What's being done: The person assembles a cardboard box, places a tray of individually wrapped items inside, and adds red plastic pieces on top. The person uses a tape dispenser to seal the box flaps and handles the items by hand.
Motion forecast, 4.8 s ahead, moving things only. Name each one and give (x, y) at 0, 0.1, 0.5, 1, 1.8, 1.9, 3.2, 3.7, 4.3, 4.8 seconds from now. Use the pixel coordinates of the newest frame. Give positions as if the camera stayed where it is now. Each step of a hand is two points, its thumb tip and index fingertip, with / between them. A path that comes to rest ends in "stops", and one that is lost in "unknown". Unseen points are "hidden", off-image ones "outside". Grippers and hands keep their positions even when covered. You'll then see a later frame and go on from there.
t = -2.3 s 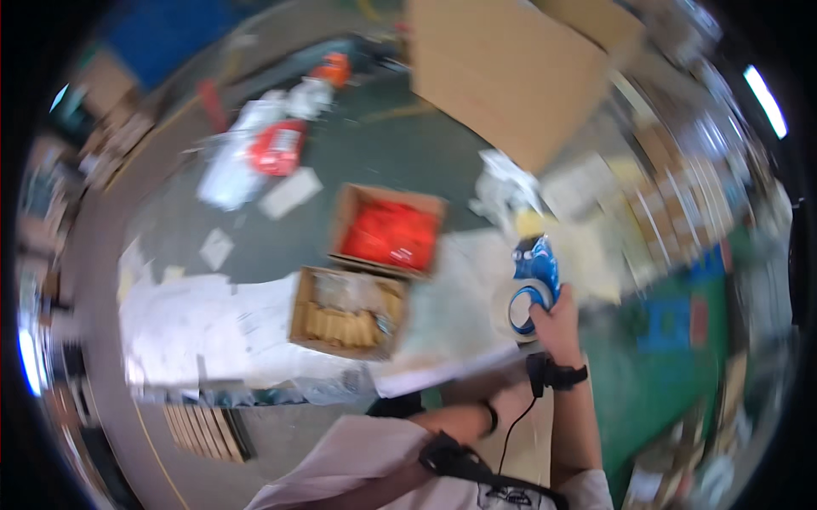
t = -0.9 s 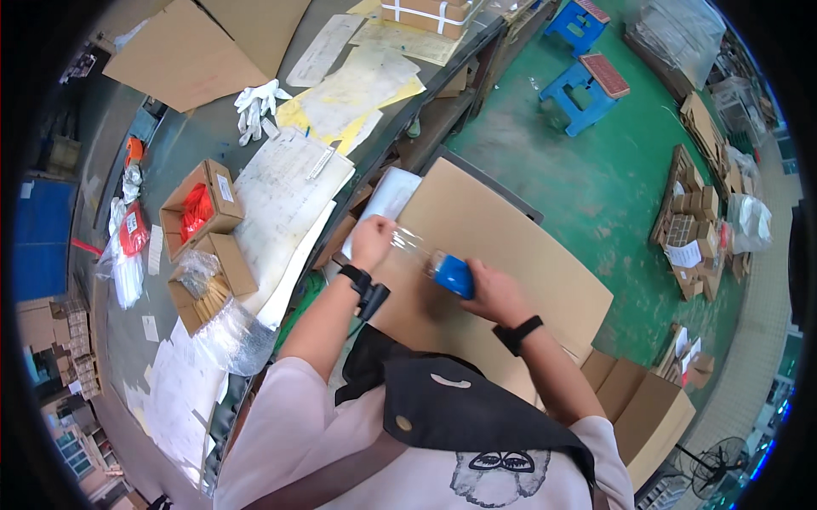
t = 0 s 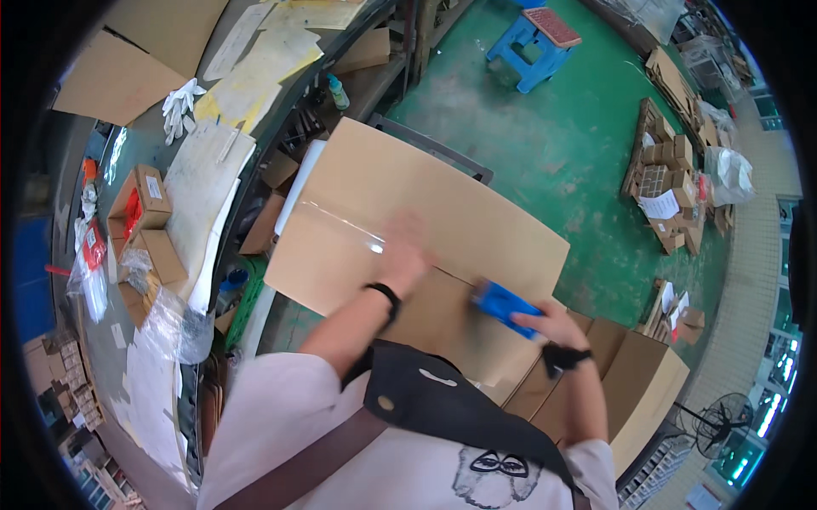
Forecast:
blue tape dispenser: (506, 306) (551, 333) (550, 334) (351, 150) hidden hidden hidden hidden hidden hidden
large cardboard box: (419, 255) (418, 257) (413, 252) (433, 255) (444, 263) (447, 265) (525, 359) (533, 361) (540, 379) (540, 379)
large cardboard box: (642, 389) (642, 389) (642, 389) (642, 389) (642, 389) (642, 389) (642, 389) (642, 389) (642, 389) (640, 428)
left hand: (432, 255)/(420, 218) (474, 294)/(474, 257) (550, 320)/(543, 319) (371, 194)/(362, 183) (311, 149)/(310, 170) (310, 148)/(308, 169) (543, 289)/(549, 264) (525, 270)/(534, 254) (554, 257)/(558, 246) (659, 319)/(663, 296)
right hand: (514, 320)/(518, 320) (556, 342)/(556, 343) (536, 324)/(548, 324) (544, 304)/(550, 283) (517, 322)/(500, 328) (517, 320)/(497, 328) (442, 394)/(430, 410) (463, 384)/(465, 387) outside/(592, 494) (568, 480)/(553, 478)

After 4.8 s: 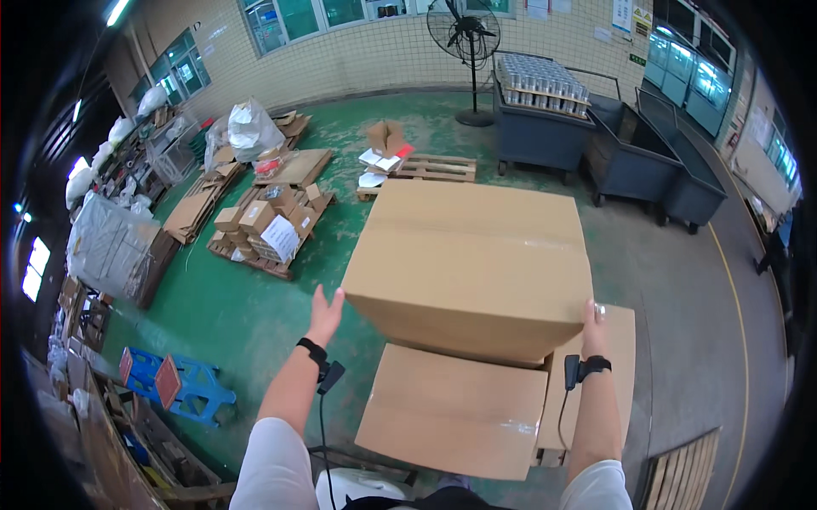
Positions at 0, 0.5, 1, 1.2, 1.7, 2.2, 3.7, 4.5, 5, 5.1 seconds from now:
large cardboard box: (470, 265) (468, 269) (458, 294) (457, 291) (433, 348) (340, 492) outside outside outside outside
small silver utility knife: hidden hidden hidden hidden hidden hidden outside outside (345, 466) (345, 467)
left hand: (337, 292)/(319, 287) (348, 333)/(357, 337) (369, 316)/(396, 326) (372, 311)/(399, 322) (356, 393)/(384, 389) outside outside outside outside outside
right hand: (586, 303)/(592, 311) (603, 299)/(596, 301) (589, 264)/(602, 273) (577, 246)/(591, 255) (557, 250)/(568, 259) (407, 338)/(423, 343) outside outside (352, 458)/(354, 454) (350, 464)/(352, 459)

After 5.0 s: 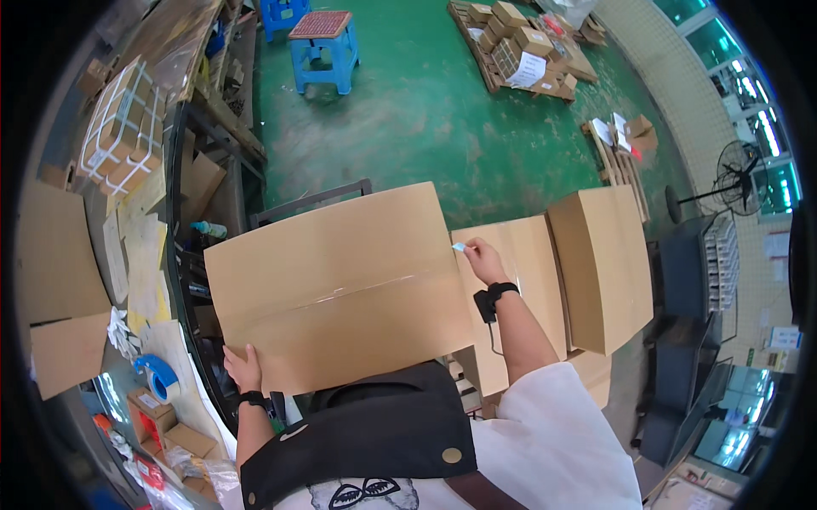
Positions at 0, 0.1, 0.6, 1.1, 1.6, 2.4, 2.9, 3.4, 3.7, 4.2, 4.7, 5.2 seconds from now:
large cardboard box: (338, 291) (341, 287) (345, 283) (268, 324) (213, 348) (216, 336) (244, 319) (323, 298) (329, 301) (337, 304) (307, 335) (258, 372)
small silver utility knife: (460, 247) (461, 248) (485, 297) (216, 317) (230, 331) (214, 327) (225, 330) (448, 270) (438, 257) (507, 276) (357, 331) (180, 376)
left hand: (249, 347)/(224, 345) (246, 349)/(222, 347) (240, 353)/(232, 349) (262, 341)/(255, 341) (265, 346)/(257, 343) (254, 331)/(260, 334) (248, 324)/(258, 336) (240, 313)/(240, 325) (228, 325)/(233, 334) (222, 367)/(225, 365) (360, 348)/(339, 325) (242, 493)/(245, 488)
right hand: (467, 250)/(469, 248) (460, 250)/(463, 249) (483, 287)/(483, 286) (230, 298)/(226, 304) (243, 316)/(243, 325) (239, 307)/(236, 307) (256, 321)/(254, 318) (473, 267)/(464, 263) (456, 259)/(449, 255) (512, 256)/(514, 257) (389, 312)/(381, 304) (189, 357)/(195, 359)

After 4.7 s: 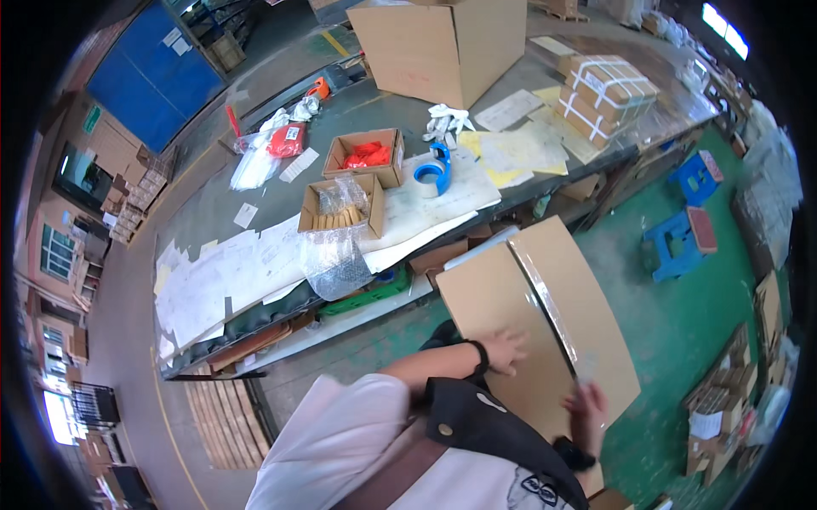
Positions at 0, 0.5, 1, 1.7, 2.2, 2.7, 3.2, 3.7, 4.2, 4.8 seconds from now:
large cardboard box: (543, 331) (514, 295) (514, 295) (514, 295) (548, 331) (585, 379) (531, 377) (520, 364) (535, 347) (575, 315)
small silver utility knife: (583, 376) (476, 210) (460, 162) hidden hidden hidden hidden hidden hidden hidden
small box of tan parts with bubble wrap: (341, 208) (341, 208) (359, 206) (404, 167) stops
left hand: (511, 374)/(524, 351) (320, 263)/(323, 265) (341, 227)/(342, 223) (371, 214)/(372, 213) (474, 262)/(475, 247) (444, 257)/(439, 270) (430, 338)/(449, 339) (391, 377)/(420, 354) (470, 323)/(461, 332) (461, 338)/(452, 344)
right hand: (583, 393)/(581, 385) (490, 218)/(487, 223) (389, 230)/(405, 222) (439, 231)/(459, 229) (582, 444)/(582, 452) (540, 490)/(536, 487) (496, 479)/(506, 465) (440, 451)/(464, 444) (542, 383)/(535, 383) (648, 269)/(655, 279)

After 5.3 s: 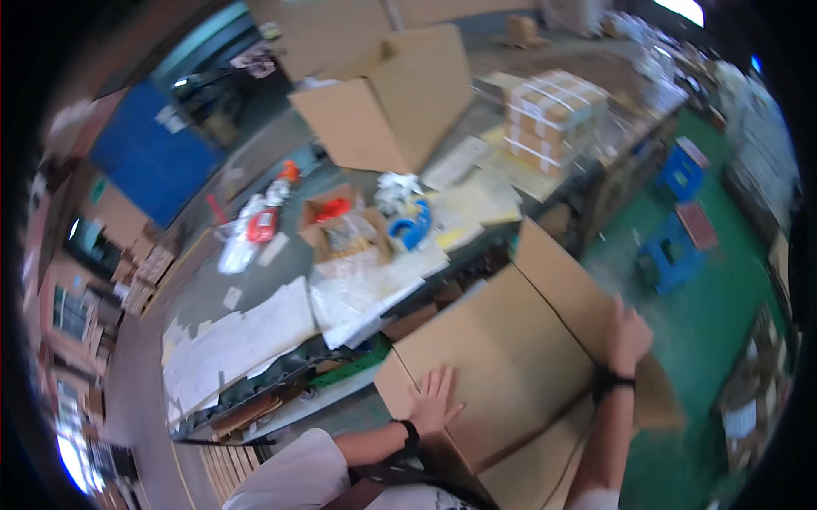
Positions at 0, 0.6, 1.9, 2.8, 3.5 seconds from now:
large cardboard box: (523, 376) (535, 372) (497, 400) (492, 412) (493, 393)
flat cardboard sheet: hidden hidden (500, 395) (497, 400) (443, 101)
left hand: (453, 409)/(433, 375) (456, 422)/(447, 383) (377, 297)/(386, 271) (406, 347)/(416, 347) (357, 170)/(372, 167)
right hand: (608, 298)/(615, 320) (591, 325)/(605, 315) outside outside outside/(458, 508)

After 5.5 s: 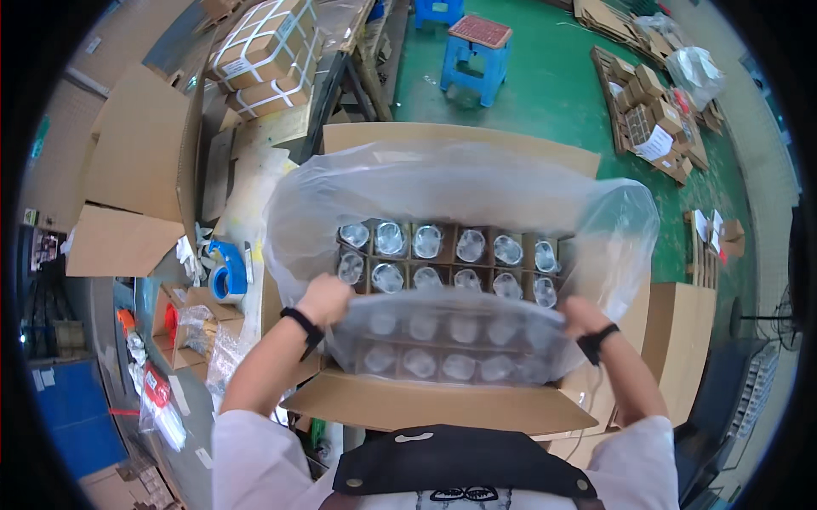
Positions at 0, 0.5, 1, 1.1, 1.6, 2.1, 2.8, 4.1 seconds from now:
translucent plastic liner bag: (457, 261) (442, 348) (428, 359) (423, 356) (415, 349) (347, 329) (363, 319) (516, 342)
left hand: (345, 308)/(346, 300) (291, 436)/(290, 429) (286, 429)/(279, 413) (289, 421)/(280, 404) (296, 386)/(260, 369) (254, 363)/(264, 365) (302, 350)/(312, 360) (608, 288)/(602, 255)
right hand: (557, 326)/(563, 307) (599, 448)/(590, 437) (585, 434)/(584, 425) (591, 431)/(590, 423) (346, 327)/(326, 301) (293, 203)/(274, 177) (340, 173)/(346, 174) (600, 351)/(600, 325)

